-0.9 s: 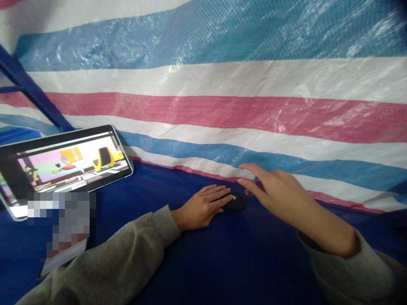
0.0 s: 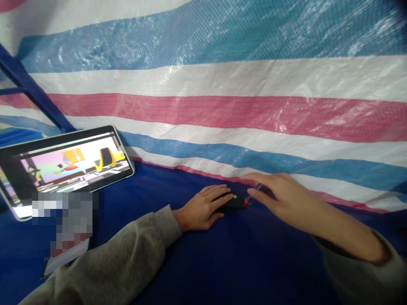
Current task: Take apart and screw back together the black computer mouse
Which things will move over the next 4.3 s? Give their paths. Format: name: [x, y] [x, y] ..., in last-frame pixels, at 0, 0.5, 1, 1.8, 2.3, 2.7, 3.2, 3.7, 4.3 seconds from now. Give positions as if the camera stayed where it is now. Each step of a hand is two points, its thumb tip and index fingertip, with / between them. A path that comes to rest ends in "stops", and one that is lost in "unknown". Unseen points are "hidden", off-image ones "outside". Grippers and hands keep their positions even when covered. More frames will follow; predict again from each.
black computer mouse: [233, 202] [231, 200] [226, 198] stops
small screwdriver with clear and red handle: [251, 196] [227, 227] [223, 217] stops
left hand: [224, 215]/[235, 196] [223, 205]/[229, 194] [222, 197]/[228, 187] [219, 195]/[221, 195] [219, 194]/[221, 188] [218, 195]/[222, 192] [220, 198]/[225, 195] [218, 193]/[221, 188] [218, 194]/[222, 191]
right hand: [249, 188]/[237, 179] [248, 226]/[235, 226] [229, 211]/[229, 188] stops

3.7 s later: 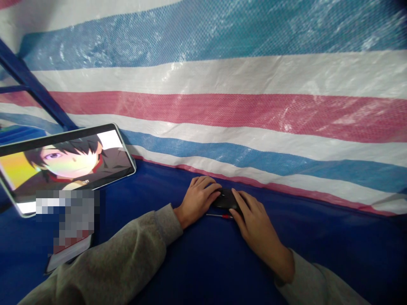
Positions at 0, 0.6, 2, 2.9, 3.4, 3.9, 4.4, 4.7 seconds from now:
black computer mouse: [225, 199] [226, 199] [228, 200] [231, 196] [232, 201] stops
small screwdriver with clear and red handle: [225, 217] [225, 217] [225, 217] [245, 215] [257, 175] [249, 179] [251, 184] [250, 186]
left hand: [219, 192]/[222, 188] [220, 194]/[223, 191] [225, 201]/[226, 183] [225, 204]/[231, 190] [226, 208]/[234, 194] stops
right hand: [232, 210]/[232, 191] [231, 210]/[231, 191] [237, 206]/[236, 190] [247, 213]/[245, 216] [252, 168]/[257, 174] [244, 173]/[252, 180] [249, 171]/[244, 177] [246, 177]/[242, 184]

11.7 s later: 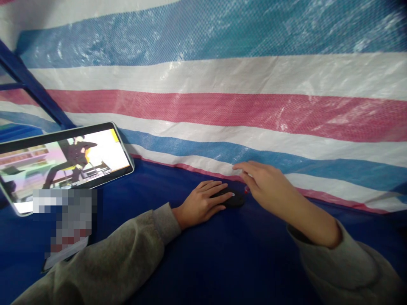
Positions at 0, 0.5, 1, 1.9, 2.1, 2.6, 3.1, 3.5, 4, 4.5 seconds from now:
right hand: [242, 172]/[232, 170] [246, 174]/[236, 171] [249, 178]/[233, 170] [246, 173]/[238, 170] [249, 175]/[232, 169] [249, 179]/[231, 171] [247, 177]/[231, 169] [247, 177]/[231, 170] stops

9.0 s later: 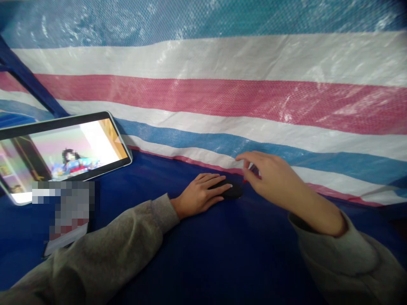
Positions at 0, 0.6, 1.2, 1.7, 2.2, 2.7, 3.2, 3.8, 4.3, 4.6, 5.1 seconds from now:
black computer mouse: [230, 191] [231, 191] [230, 191] [230, 191] [224, 188] [222, 186] [222, 192] [223, 196] stops
small screwdriver with clear and red handle: [248, 175] [248, 174] [247, 173] [251, 171] [231, 207] [220, 218] stops
right hand: [247, 167]/[236, 161] [245, 166]/[235, 162] [245, 167]/[234, 163] [252, 168]/[237, 161] [239, 208]/[224, 205] [226, 211]/[219, 201] [222, 197]/[222, 181] [223, 202]/[223, 184] [225, 202]/[224, 184] [226, 202]/[225, 185] [228, 199]/[227, 182]

